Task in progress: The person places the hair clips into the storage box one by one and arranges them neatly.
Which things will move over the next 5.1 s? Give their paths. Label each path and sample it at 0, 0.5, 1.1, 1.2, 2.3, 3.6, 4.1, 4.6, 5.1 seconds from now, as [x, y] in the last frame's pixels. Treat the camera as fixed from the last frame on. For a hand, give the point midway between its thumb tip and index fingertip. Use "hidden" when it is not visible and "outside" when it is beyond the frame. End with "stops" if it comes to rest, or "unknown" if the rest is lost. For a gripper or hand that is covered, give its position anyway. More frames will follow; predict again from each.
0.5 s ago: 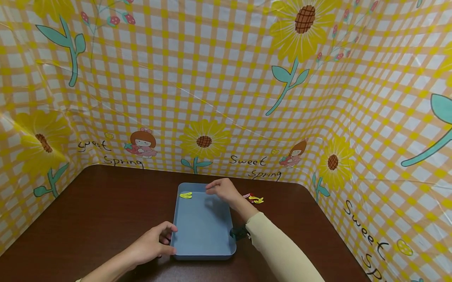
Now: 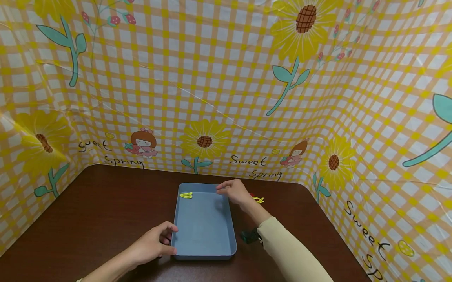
right hand: [229, 189] [242, 191] [250, 196] [253, 197] [259, 201] [259, 206] [261, 208] [264, 207] [268, 206]

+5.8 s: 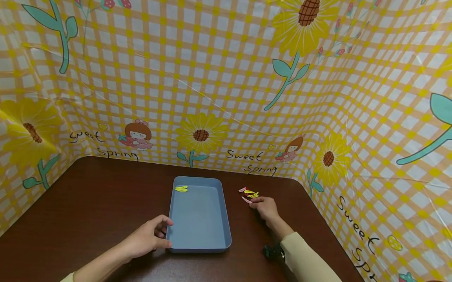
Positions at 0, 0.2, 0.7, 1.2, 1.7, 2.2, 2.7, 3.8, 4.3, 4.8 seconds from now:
pink hair clip: [246, 200] [247, 200] [247, 201] [246, 202] [244, 199] [238, 191] [228, 185] [203, 181] [195, 182] [188, 186]
right hand: [262, 202] [262, 202] [262, 202] [262, 203] [260, 199] [254, 192] [244, 186] [220, 181] [212, 183] [204, 186]

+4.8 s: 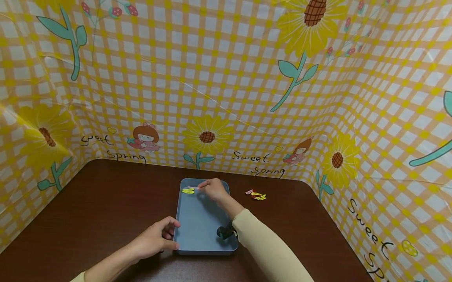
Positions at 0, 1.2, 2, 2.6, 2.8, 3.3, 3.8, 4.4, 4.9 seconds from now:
pink hair clip: [194, 188] [188, 194] stops
right hand: [211, 188] [206, 193] [205, 194] [206, 194] [207, 193] [221, 186] [233, 183] [245, 184] [255, 186]

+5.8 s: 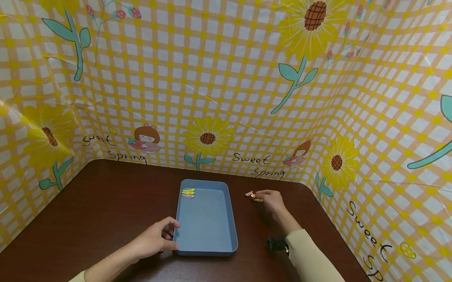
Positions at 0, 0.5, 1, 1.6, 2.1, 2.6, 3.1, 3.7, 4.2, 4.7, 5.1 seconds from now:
right hand: [268, 193] [272, 198] [274, 201] [274, 200] [271, 200] [272, 200] stops

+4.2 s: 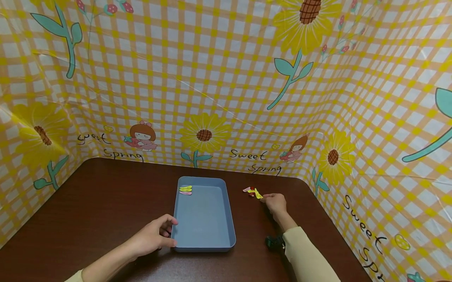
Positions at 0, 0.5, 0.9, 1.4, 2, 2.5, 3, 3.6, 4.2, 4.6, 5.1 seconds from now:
yellow hair clip: [257, 193] [256, 192] [255, 192] [253, 200] [255, 203] stops

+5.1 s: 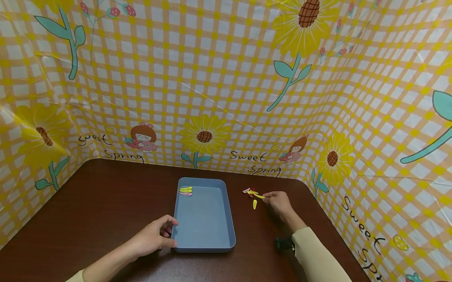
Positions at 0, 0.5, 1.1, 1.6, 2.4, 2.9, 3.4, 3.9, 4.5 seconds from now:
yellow hair clip: [259, 196] [252, 191] [239, 185] [230, 183] [212, 183] [203, 185] [197, 187] [192, 191] [187, 194]
right hand: [275, 197] [267, 191] [255, 186] [245, 184] [228, 183] [220, 185] [214, 187] [209, 191] [205, 193]

